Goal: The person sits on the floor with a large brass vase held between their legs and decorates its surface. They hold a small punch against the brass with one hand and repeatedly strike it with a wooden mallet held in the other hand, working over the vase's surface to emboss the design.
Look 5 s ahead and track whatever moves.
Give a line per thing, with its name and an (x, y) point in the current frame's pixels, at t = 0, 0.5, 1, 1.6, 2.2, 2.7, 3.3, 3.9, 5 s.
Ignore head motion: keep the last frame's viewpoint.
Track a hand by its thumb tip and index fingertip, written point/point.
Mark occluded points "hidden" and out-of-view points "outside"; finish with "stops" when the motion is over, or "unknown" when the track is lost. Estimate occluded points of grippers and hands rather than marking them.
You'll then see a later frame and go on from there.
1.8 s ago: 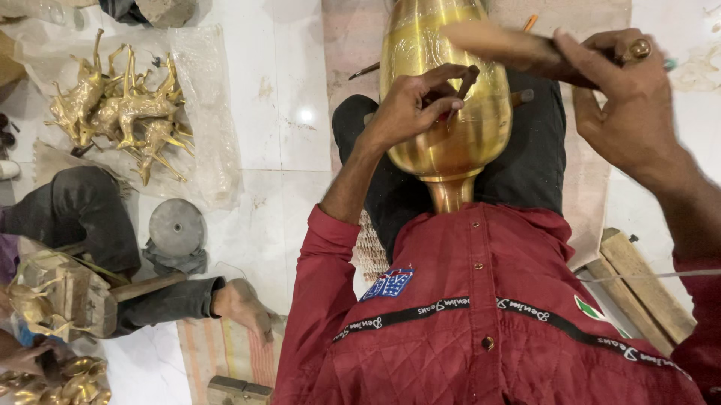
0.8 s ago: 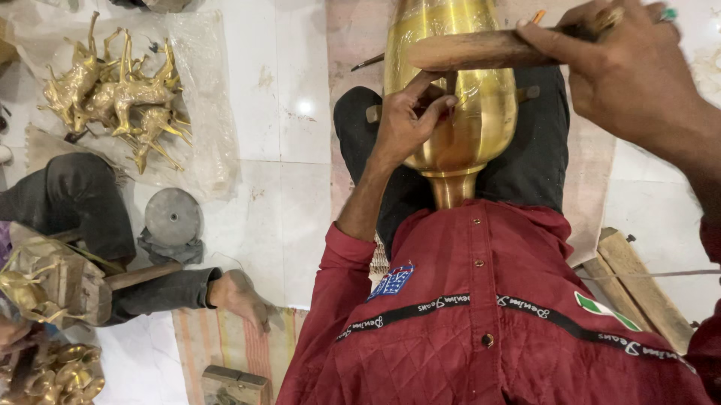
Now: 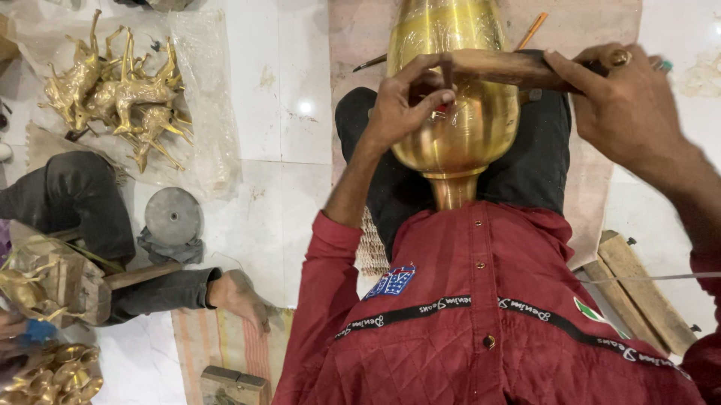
wooden mallet: (534, 70) (543, 71) (575, 47) (566, 13) (527, 2) (502, 9) outside outside (491, 20)
small metal punch: (447, 81) (466, 87) (469, 86) (457, 80) (454, 80) (448, 83) (436, 79) (429, 88) (415, 117)
left hand: (448, 92)/(448, 56) (461, 104)/(475, 63) (464, 102)/(476, 67) (455, 96)/(455, 60) (451, 98)/(452, 60) (451, 98)/(444, 73) (445, 91)/(425, 64) (440, 96)/(420, 71) (429, 106)/(408, 92)
right hand: (580, 90)/(552, 55) (584, 102)/(566, 61) (585, 82)/(578, 32) (587, 46)/(587, 1) (588, 29)/outside (576, 27)/outside (570, 6)/outside outside (590, 30)/outside

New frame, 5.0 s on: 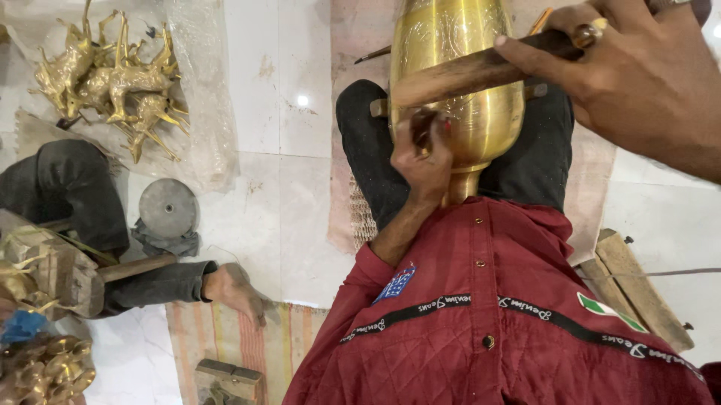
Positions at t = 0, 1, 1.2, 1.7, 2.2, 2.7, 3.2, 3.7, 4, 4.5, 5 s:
wooden mallet: (498, 65) (587, 137) (583, 144) hidden hidden hidden hidden (597, 148) (593, 146) (606, 114) (606, 114)
small metal punch: (426, 126) (353, 144) (362, 143) (379, 137) (382, 124) (375, 130) (372, 132) (376, 98) (382, 101) (362, 100) (368, 91)
large brass vase: (457, 82) (457, 82) (457, 82) (477, 75) (474, 72) (476, 76) (474, 83) (474, 79) stops
left hand: (438, 117)/(420, 103) (361, 145)/(356, 140) (365, 146)/(371, 141) (385, 144)/(379, 129) (388, 129)/(391, 115) (376, 130)/(389, 127) (381, 134)/(380, 130) (382, 101)/(379, 92) (391, 105)/(384, 94) (365, 100)/(360, 89) (370, 86)/(377, 82)
right hand: (575, 68)/(513, 41) (592, 137)/(613, 126) (607, 70)/(618, 52) outside outside outside outside (587, 154)/(613, 143) (580, 160)/(597, 151) (543, 33)/(542, 16) outside

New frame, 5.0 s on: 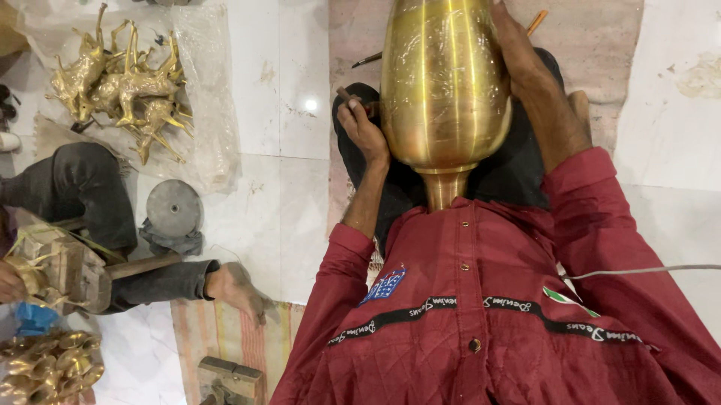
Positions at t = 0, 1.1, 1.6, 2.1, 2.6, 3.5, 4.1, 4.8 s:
wooden mallet: (579, 113) (574, 142) (595, 101) (552, 73) (527, 64) (506, 20) (555, 22) (551, 26)
small metal punch: (348, 99) (393, 75) (442, 40) (438, 60) (438, 58) (445, 61) (456, 57) (457, 57)
left hand: (349, 95)/(357, 91) (400, 88)/(391, 64) (445, 61)/(444, 25) (444, 80)/(431, 42) (446, 74)/(433, 35) (446, 74)/(441, 38) (455, 77)/(455, 38) (457, 79)/(458, 40)
right hand: (498, 7)/(479, 3) (563, 169)/(580, 168) (568, 138)/(573, 125) (550, 126)/(571, 84) (567, 96)/(561, 56) (575, 42)/(550, 19) (583, 54)/(562, 15) (593, 61)/(569, 22)

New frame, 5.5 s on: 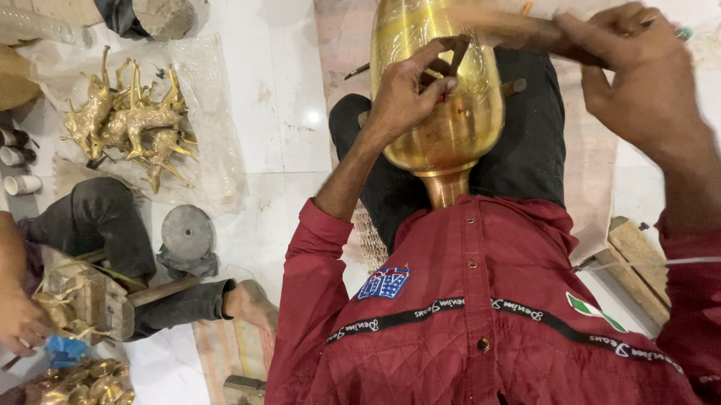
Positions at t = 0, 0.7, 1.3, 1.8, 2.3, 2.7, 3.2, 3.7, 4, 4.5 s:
wooden mallet: (536, 35) (532, 46) (569, 60) (542, 66) (553, 67) (546, 78) (557, 79) (574, 84) (603, 78) (578, 96)
small metal punch: (456, 62) (461, 68) (467, 74) (468, 80) (469, 82) (471, 85) (473, 87) (474, 90) (471, 98) (470, 101)
left hand: (452, 81)/(454, 42) (454, 83)/(463, 44) (456, 94)/(470, 55) (457, 94)/(475, 59) (457, 100)/(475, 64) (459, 101)/(479, 64) (463, 106)/(480, 68) (462, 107)/(486, 72) (456, 111)/(483, 78) (461, 115)/(483, 82)
right hand: (592, 66)/(574, 18) (583, 85)/(572, 33) (585, 101)/(571, 56) (584, 109)/(579, 59) (584, 117)/(588, 62) (582, 121)/(586, 71) (585, 125)/(588, 81) (577, 129)/(597, 80) (581, 131)/(612, 86) (573, 145)/(599, 91)

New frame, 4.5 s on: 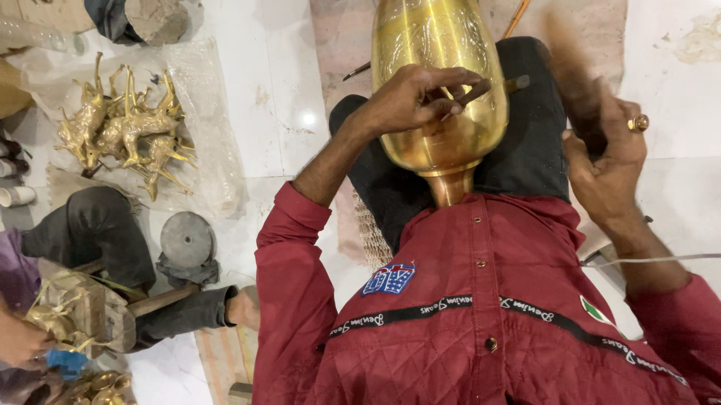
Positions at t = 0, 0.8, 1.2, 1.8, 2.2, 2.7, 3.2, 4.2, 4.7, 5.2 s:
wooden mallet: (578, 88) (546, 108) (578, 98) (545, 97) (535, 111) (537, 109) (559, 105) (581, 87) (522, 46) (503, 15)
small metal punch: (469, 96) (462, 112) (387, 57) (368, 112) (449, 101) (454, 111) (456, 116) (429, 66) (426, 63) (428, 59)
left hand: (460, 110)/(482, 76) (454, 119)/(475, 89) (397, 66)/(394, 41) (378, 120)/(367, 93) (442, 117)/(458, 85) (445, 123)/(466, 93) (442, 121)/(468, 99) (431, 81)/(433, 48) (434, 75)/(421, 46) (437, 72)/(421, 34)
right hand: (574, 138)/(600, 82) (585, 140)/(585, 102) (586, 152)/(602, 104) (562, 147)/(573, 109) (550, 154)/(563, 119) (554, 151)/(567, 113) (564, 148)/(571, 110) (580, 139)/(601, 91) (571, 66)/(556, 41) (573, 12)/(536, 2)

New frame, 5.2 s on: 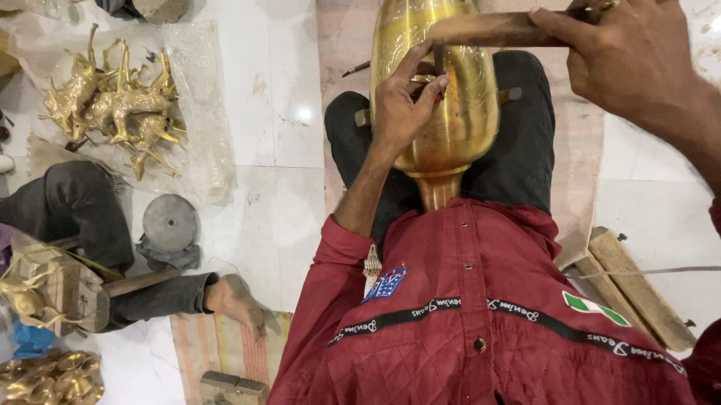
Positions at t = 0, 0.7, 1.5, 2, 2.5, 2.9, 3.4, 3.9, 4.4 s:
wooden mallet: (518, 29) (485, 15) (475, 12) (478, 15) (483, 34) (479, 29) (487, 45) stops
small metal punch: (438, 65) (436, 65) (430, 68) (430, 70) (431, 77) (431, 77) (434, 86) stops
left hand: (446, 79)/(434, 39) (444, 76)/(433, 46) (440, 82)/(422, 50) (441, 84)/(424, 52) (440, 86)/(429, 69) (439, 90)/(422, 60) (433, 98)/(426, 68) (436, 99)/(430, 78) (441, 98)/(422, 70)
right hand: (587, 34)/(552, 20) (556, 20)/outside (559, 19)/(518, 4) (554, 30)/(508, 6) (551, 35)/(509, 12) (552, 41)/(512, 18) (557, 49)/(516, 26) (558, 67)/(517, 35) (561, 61)/(529, 38)

